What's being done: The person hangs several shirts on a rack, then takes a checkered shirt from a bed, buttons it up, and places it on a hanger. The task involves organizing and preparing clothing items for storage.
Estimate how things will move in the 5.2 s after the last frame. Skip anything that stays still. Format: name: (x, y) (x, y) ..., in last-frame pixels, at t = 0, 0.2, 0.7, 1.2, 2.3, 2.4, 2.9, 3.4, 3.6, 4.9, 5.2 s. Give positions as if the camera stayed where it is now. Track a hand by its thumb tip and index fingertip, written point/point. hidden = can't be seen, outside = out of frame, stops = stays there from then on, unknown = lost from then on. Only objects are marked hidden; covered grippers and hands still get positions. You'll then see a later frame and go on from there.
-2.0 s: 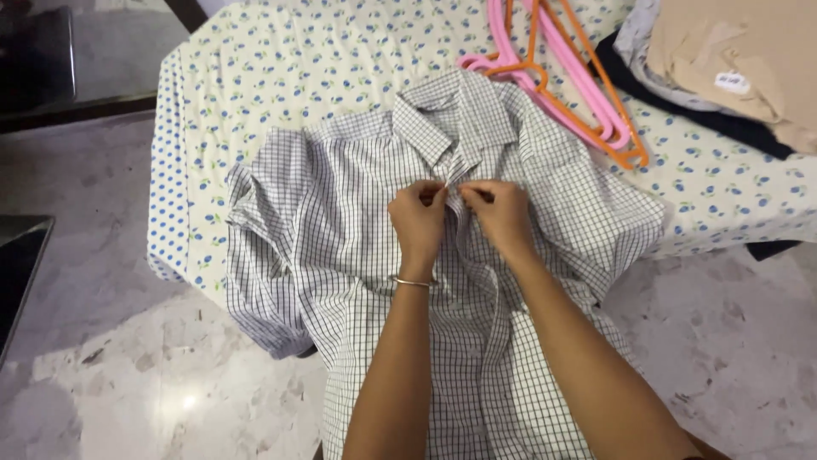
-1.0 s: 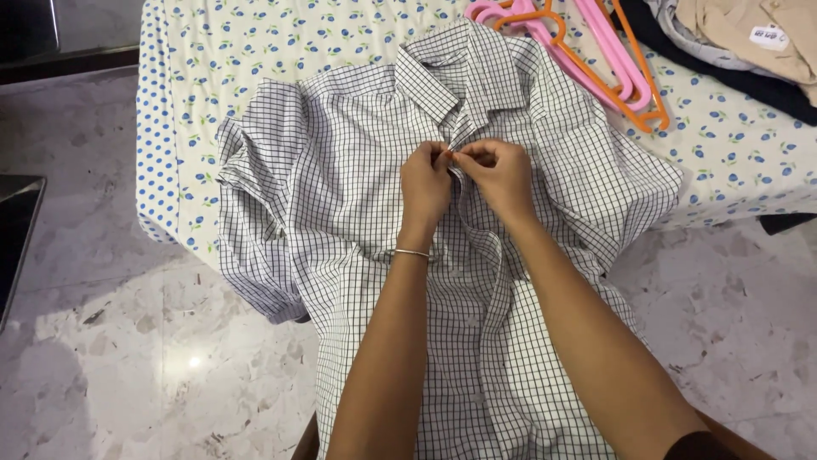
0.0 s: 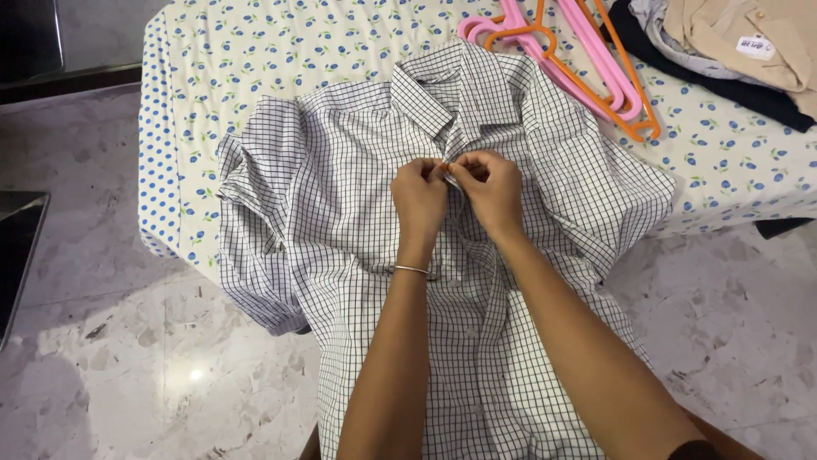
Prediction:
left hand: (438, 169)/(442, 171) (438, 166)/(441, 168) (440, 170)/(444, 174) (441, 164)/(440, 160) (435, 163)/(442, 159) (437, 162)/(443, 158) (444, 159)/(448, 158) (451, 159)/(441, 157) (449, 162)/(441, 155) (442, 159)/(443, 159) (435, 158)/(436, 155)
right hand: (454, 167)/(455, 166) (453, 169)/(451, 168) (449, 168)/(454, 172) (455, 169)/(454, 163) (453, 164)/(449, 162) (455, 163)/(448, 162) (461, 148)/(451, 157) (461, 151)/(458, 150) (459, 154)/(460, 149) (458, 159)/(453, 156) (453, 165)/(447, 160)

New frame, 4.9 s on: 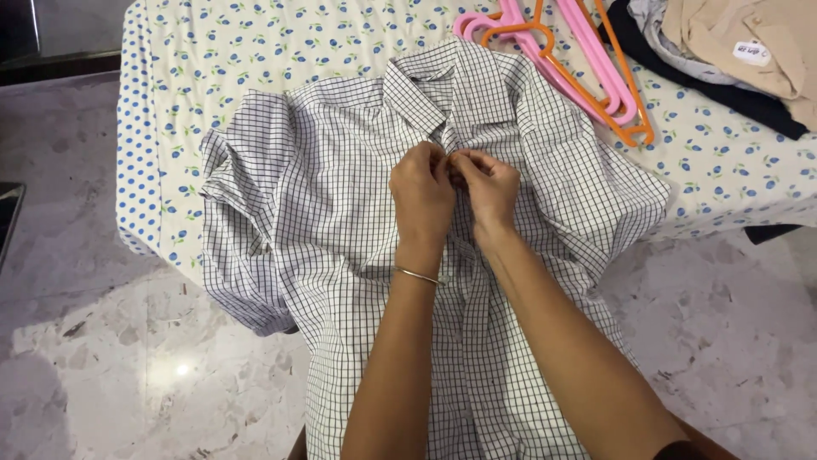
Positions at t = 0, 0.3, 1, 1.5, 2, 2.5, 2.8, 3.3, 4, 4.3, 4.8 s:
left hand: (441, 157)/(441, 157) (433, 156)/(434, 153) (436, 165)/(437, 161) (431, 167)/(427, 167) (430, 167)/(432, 162) (428, 167)/(431, 165) (430, 165)/(432, 158) (434, 164)/(432, 156) (440, 169)/(438, 162) (437, 164)/(440, 162) (446, 167)/(431, 168)
right hand: (457, 157)/(451, 154) (452, 163)/(445, 158) (452, 165)/(445, 158) (444, 166)/(439, 164) (447, 166)/(440, 166) (445, 170)/(439, 163) (452, 168)/(446, 163) (449, 168)/(444, 161) (452, 158)/(444, 163) (455, 157)/(447, 158) (523, 120)/(514, 124)

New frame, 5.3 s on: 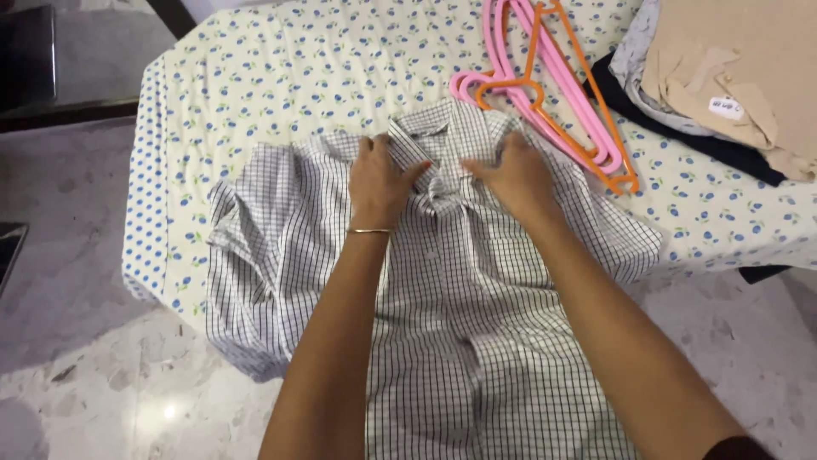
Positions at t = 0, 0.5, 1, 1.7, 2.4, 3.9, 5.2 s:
white checkered shirt: (440, 287) (433, 284) (449, 298) (427, 191) (411, 244) (369, 169) (405, 235)
left hand: (423, 163)/(382, 143) (383, 92)/(364, 87) (363, 188)/(316, 159) outside (281, 107)/(239, 71) (107, 360)/(141, 344) (363, 342)/(344, 328)
right hand: (468, 166)/(507, 152) (499, 101)/(497, 99) (512, 168)/(530, 142) outside (407, 68)/(436, 22) (634, 282)/(619, 282) (382, 323)/(408, 304)

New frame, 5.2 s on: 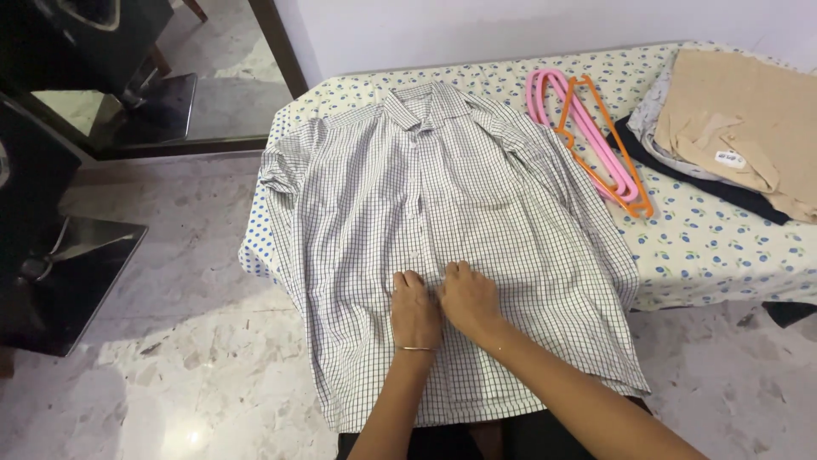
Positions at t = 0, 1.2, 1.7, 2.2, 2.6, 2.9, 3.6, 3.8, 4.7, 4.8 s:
white checkered shirt: (440, 256) (431, 268) (431, 268) (421, 260) (417, 271) (421, 268) (430, 276) (438, 277) (444, 294) (443, 293)
orange plastic hanger: (600, 147) (572, 139) (617, 131) (609, 144) (562, 184) (556, 181) (473, 200) (438, 197) (440, 207) (440, 207)
left hand: (428, 294)/(416, 285) (475, 189)/(470, 192) (418, 240)/(406, 228) (425, 250)/(399, 241) (408, 245)/(398, 242) (421, 241)/(401, 242) (379, 250)/(386, 259) (400, 247)/(405, 255) (457, 262)/(458, 262) (456, 260)/(458, 258)
right hand: (439, 286)/(454, 275) (555, 133)/(541, 126) (628, 122)/(627, 122) (654, 157)/(651, 158) (587, 205)/(591, 203) (584, 204)/(586, 204) (494, 214)/(495, 215) (458, 209)/(461, 214) (463, 205)/(457, 209) (473, 203)/(466, 202)

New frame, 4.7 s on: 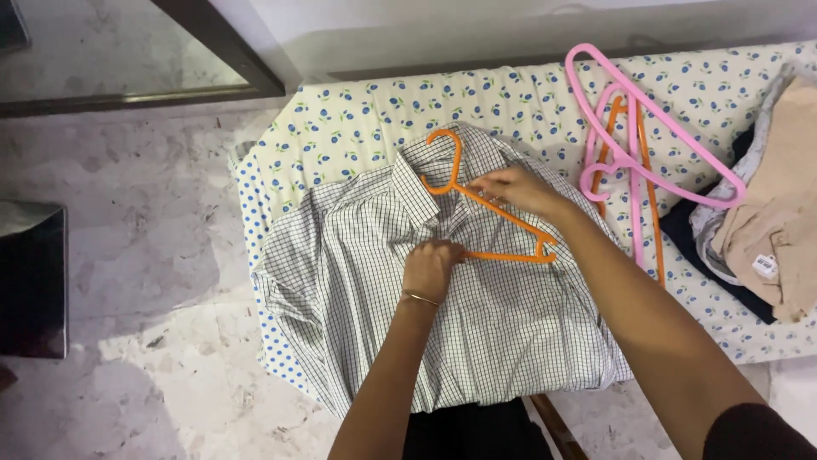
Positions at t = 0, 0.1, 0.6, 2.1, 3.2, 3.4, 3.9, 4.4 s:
white checkered shirt: (434, 281) (433, 281) (434, 286) (423, 313) (423, 319) (424, 315) (422, 319) (413, 322)
orange plastic hanger: (449, 217) (449, 217) (435, 215) (425, 214) (420, 211) (414, 210) stops
left hand: (457, 259)/(458, 257) (456, 257)/(459, 253) (447, 249)/(449, 247) (442, 248)/(447, 246) (436, 248)/(439, 233) (384, 240)/(366, 234) (294, 244)/(272, 232) (241, 216)/(232, 227)
right hand: (481, 186)/(472, 185) (494, 186)/(486, 177) (461, 210)/(511, 188) (557, 221)/(548, 180) (478, 220)/(492, 198) (421, 202)/(430, 171) (414, 195)/(427, 189) (423, 186)/(430, 183)

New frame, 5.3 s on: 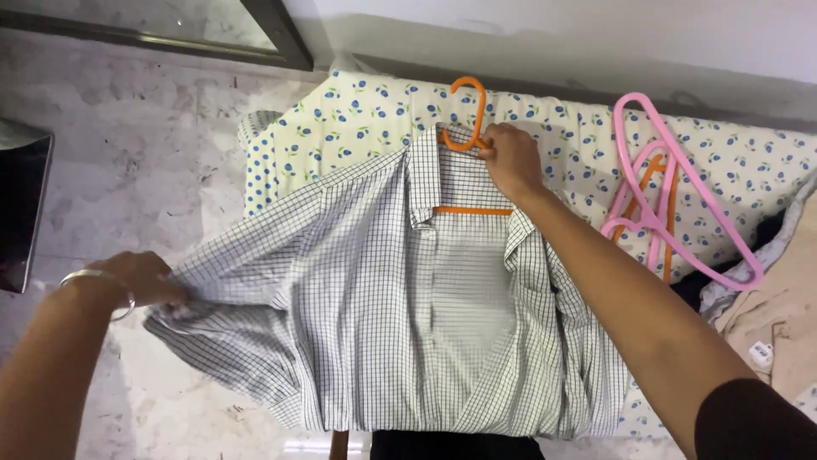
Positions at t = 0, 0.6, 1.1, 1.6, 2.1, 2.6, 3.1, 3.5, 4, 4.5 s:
white checkered shirt: (421, 294) (440, 285) (443, 288) (431, 291) (398, 288) (397, 289) (391, 284) (389, 280) (411, 281) (417, 283)
orange plastic hanger: (468, 169) (469, 168) (476, 174) (466, 176) (418, 173) (418, 169) (419, 160) stops
left hand: (187, 294)/(168, 284) (292, 192)/(289, 171) (317, 166)/(311, 166) (333, 171)/(323, 166) (430, 222)/(436, 210) (427, 214)/(433, 210) (425, 208)/(434, 200) (422, 201)/(430, 196) (424, 201)/(433, 195) (429, 203)/(438, 196)
right hand: (478, 149)/(486, 146) (476, 149)/(487, 147) (486, 151)/(494, 150) (480, 161)/(492, 145) (496, 198)/(507, 180) (445, 237)/(462, 213) (553, 285)/(564, 285) (550, 323)/(565, 325) (701, 259)/(700, 255) (525, 211)/(538, 185)

